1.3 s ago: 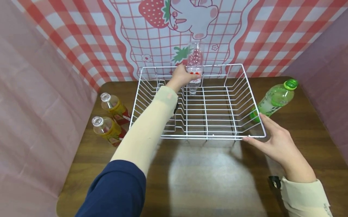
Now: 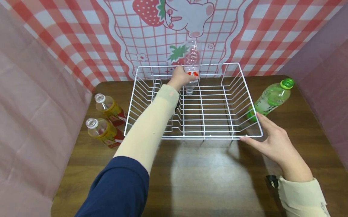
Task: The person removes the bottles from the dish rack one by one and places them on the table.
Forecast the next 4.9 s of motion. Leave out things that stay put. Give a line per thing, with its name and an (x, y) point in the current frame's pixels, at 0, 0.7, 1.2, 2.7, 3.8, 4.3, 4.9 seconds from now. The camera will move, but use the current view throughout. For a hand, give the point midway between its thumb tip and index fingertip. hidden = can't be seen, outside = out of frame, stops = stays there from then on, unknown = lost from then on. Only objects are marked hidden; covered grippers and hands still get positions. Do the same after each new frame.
clear plastic bottle with red and white label: (192, 66) (191, 64) (190, 62) (185, 61) (195, 62) (195, 67) (196, 72)
left hand: (197, 76) (196, 73) (194, 71) (187, 71) (193, 76) (190, 81) (190, 87)

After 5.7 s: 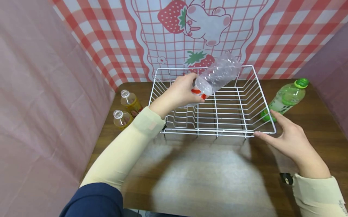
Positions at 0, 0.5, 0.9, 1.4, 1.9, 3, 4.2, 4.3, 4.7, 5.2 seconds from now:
clear plastic bottle with red and white label: (212, 81) (212, 87) (212, 92) (212, 98) (212, 102) (216, 108) (220, 117) (220, 118) stops
left hand: (205, 92) (205, 97) (204, 100) (204, 104) (202, 107) (206, 111) (217, 116) stops
right hand: (265, 121) (266, 120) (266, 119) (264, 118) (257, 116) (249, 110) (232, 118) (231, 120) stops

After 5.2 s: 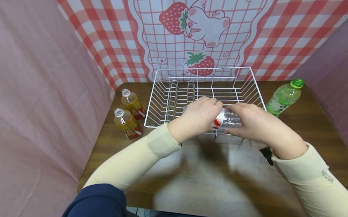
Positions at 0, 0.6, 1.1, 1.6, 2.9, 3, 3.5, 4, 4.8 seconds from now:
clear plastic bottle with red and white label: (219, 119) (219, 118) (221, 116) (224, 114) (241, 112) (242, 112) (245, 110) (249, 109) (263, 107)
left hand: (217, 117) (218, 117) (215, 108) (206, 104) (181, 108) (179, 109) (175, 110) (168, 110) (163, 111)
right hand: (228, 120) (231, 121) (232, 121) (236, 120) (252, 120) (252, 120) (254, 118) (258, 118) (270, 116)

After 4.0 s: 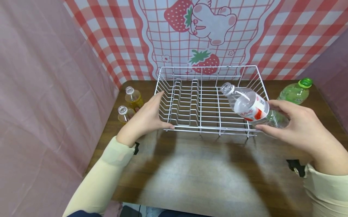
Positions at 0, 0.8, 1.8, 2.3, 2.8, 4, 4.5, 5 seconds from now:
clear plastic bottle with red and white label: (255, 108) (269, 107) (285, 110) (296, 111) hidden (306, 117) (305, 118) (305, 120)
left hand: (172, 108) (167, 110) (165, 116) (164, 116) (165, 117) (162, 115) stops
right hand: (264, 118) (276, 116) (291, 117) (299, 120) unknown

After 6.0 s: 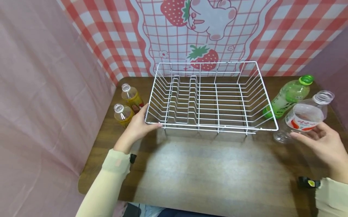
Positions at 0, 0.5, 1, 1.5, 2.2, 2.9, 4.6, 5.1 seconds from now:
right hand: (296, 127) (292, 127) (289, 129) (291, 130) (306, 127) (324, 122) unknown

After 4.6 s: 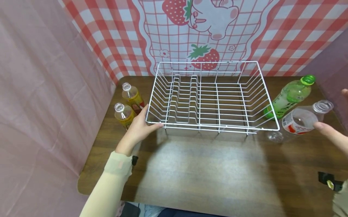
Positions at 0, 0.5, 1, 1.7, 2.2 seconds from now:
left hand: (159, 113) (158, 113) (156, 111) (154, 106) (154, 104)

